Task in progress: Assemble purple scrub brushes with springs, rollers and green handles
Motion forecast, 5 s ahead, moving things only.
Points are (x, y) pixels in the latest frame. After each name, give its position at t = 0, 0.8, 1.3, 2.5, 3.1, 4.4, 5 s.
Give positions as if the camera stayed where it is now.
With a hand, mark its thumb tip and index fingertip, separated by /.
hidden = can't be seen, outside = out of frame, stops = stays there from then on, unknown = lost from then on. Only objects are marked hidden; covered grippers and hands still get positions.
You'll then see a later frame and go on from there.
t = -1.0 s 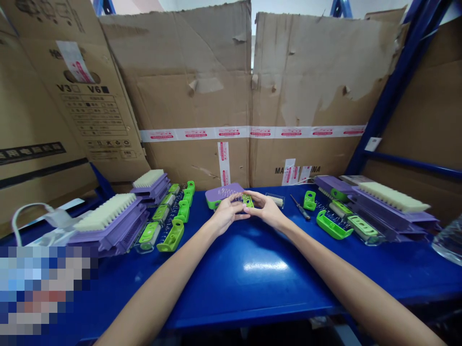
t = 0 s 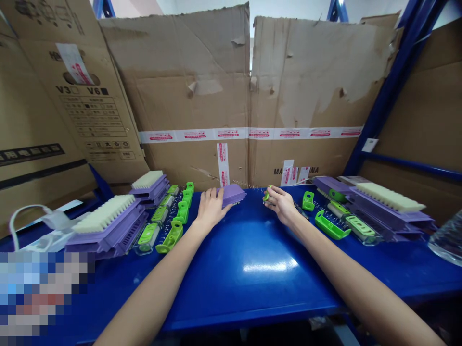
green insert with spring: (267, 196) (287, 187) (277, 184) (246, 198) (247, 193) (242, 192) (238, 193)
left hand: (229, 202)/(222, 187) (231, 205)/(225, 187) (232, 208)/(223, 190) (238, 208)/(229, 191) (233, 206)/(228, 192) stops
right hand: (266, 189)/(268, 186) (285, 177)/(286, 173) (277, 183)/(276, 173) (243, 201)/(241, 191) (245, 197)/(246, 187) (245, 200)/(243, 201) (258, 193)/(255, 188)

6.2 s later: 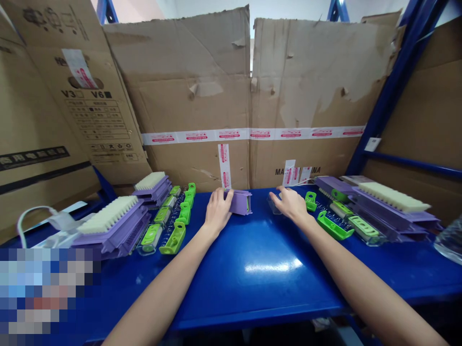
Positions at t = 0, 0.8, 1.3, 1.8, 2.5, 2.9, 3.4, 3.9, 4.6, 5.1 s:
purple scrub brush: (237, 202) (237, 203) (235, 203) (229, 205) stops
small cream roller head: hidden (258, 200) (256, 202) (253, 203) (251, 202) (252, 202) (249, 201) (249, 202) stops
left hand: (227, 208)/(233, 191) (239, 212)/(236, 193) stops
right hand: (272, 192)/(276, 190) (258, 193)/(260, 185) (252, 202)/(253, 189) (253, 206)/(253, 184) (250, 201)/(255, 184) (251, 204)/(254, 183) (248, 201)/(251, 186) (251, 194)/(244, 198) stops

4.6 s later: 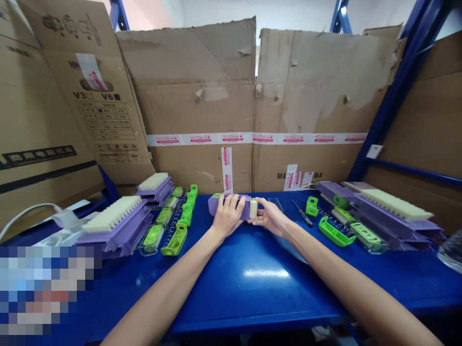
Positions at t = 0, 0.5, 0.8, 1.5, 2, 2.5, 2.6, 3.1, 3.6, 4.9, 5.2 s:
purple scrub brush: (230, 207) (230, 208) (229, 207) (230, 208) (227, 204) (221, 202) (220, 202) (229, 207) (231, 210) (236, 205) (235, 205)
small cream roller head: (253, 209) (252, 209) (252, 209) (251, 209) (247, 202) (240, 197) (239, 197) (251, 209) (253, 214) hidden (253, 204)
clear plastic cap: (275, 205) (275, 205) (275, 205) (275, 205) (272, 205) (270, 206) (258, 207) (259, 210) (254, 214) (253, 207) (253, 207)
left hand: (246, 214)/(244, 198) (244, 214)/(243, 198) (244, 214)/(243, 198) (244, 214)/(243, 198) (241, 208)/(238, 191) (234, 204)/(229, 188) (234, 203)/(229, 187) (243, 214)/(244, 197) (247, 217)/(247, 200) (245, 211)/(236, 201) (244, 211)/(235, 202)
right hand: (255, 199)/(250, 201) (254, 199)/(248, 200) (253, 198)/(248, 200) (252, 198)/(248, 201) (273, 184)/(264, 188) (270, 212)/(274, 192) (263, 213)/(264, 189) (253, 205)/(260, 186) (252, 207)/(258, 185) (252, 203)/(255, 191) (250, 208)/(253, 191)

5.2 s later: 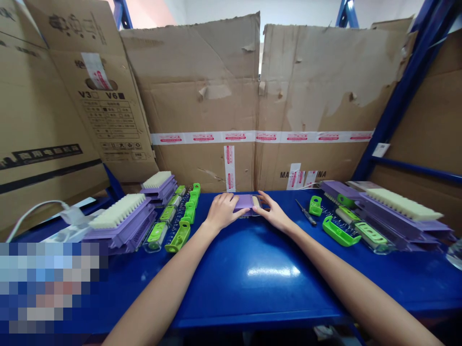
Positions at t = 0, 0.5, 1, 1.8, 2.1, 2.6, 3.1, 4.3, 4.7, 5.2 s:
purple scrub brush: (238, 204) (239, 204) (239, 205) (239, 204) (239, 205) (239, 204) (239, 205) (242, 204) (247, 202) (252, 202)
small cream roller head: (256, 203) (255, 203) (255, 202) (256, 203) (255, 203) (255, 202) (256, 204) (260, 202) (263, 197) (261, 193)
clear plastic cap: (256, 206) (257, 205) (257, 204) (256, 204) (256, 205) (256, 204) (257, 206) (261, 203) (264, 198) hidden
left hand: (247, 209)/(238, 200) (247, 209)/(238, 200) (247, 209)/(238, 200) (247, 209)/(238, 201) (247, 209)/(238, 201) (246, 209)/(237, 201) (246, 210)/(237, 202) (244, 212)/(235, 196) (242, 217)/(237, 195) (252, 219)/(240, 197)
right hand: (253, 207)/(256, 190) (252, 207)/(257, 189) (253, 207)/(258, 189) (253, 207)/(259, 189) (253, 208)/(259, 189) (253, 210)/(259, 189) (256, 215)/(259, 188) (259, 211)/(263, 187) (265, 203)/(269, 188) (270, 198)/(272, 189)

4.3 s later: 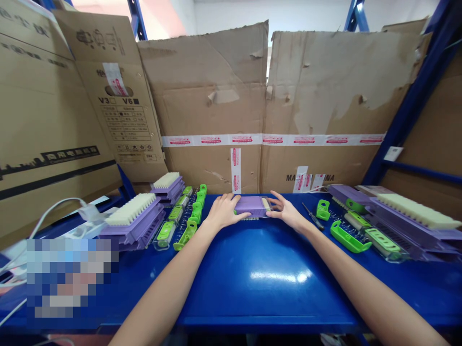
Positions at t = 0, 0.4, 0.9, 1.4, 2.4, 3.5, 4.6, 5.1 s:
purple scrub brush: (248, 206) (253, 204) (258, 205) (271, 212) (269, 219) (351, 174) hidden (358, 188)
small cream roller head: (266, 205) (269, 199) (268, 195) hidden hidden hidden hidden hidden
left hand: (250, 214)/(241, 198) (248, 219)/(243, 197) (258, 221)/(246, 199) (267, 233)/(264, 201) (256, 221)/(252, 204) (244, 214)/(236, 217) stops
right hand: (266, 213)/(270, 190) (271, 206)/(276, 191) (276, 200)/(278, 192) (281, 191)/(282, 186) (279, 199)/(279, 200) (338, 167)/(352, 156) unknown

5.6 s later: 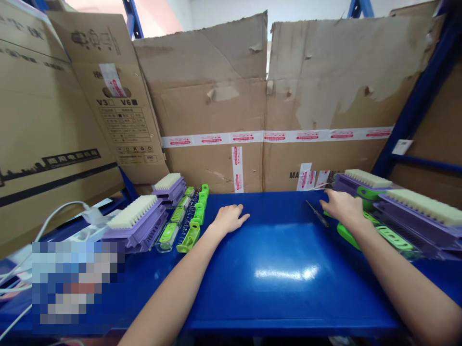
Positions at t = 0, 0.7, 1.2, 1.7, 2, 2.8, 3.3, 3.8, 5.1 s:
purple scrub brush: (422, 214) (326, 211) (279, 209) (267, 216) (262, 221) (249, 210) stops
green plastic handle: (330, 208) (330, 208) (330, 208) (330, 208) (330, 208) (330, 208) (328, 215) (327, 216) (320, 188)
left hand: (248, 215)/(241, 216) (248, 216)/(241, 215) (249, 215)/(241, 214) (258, 209)/(250, 200) (271, 229)/(261, 207) (257, 219)/(247, 198) stops

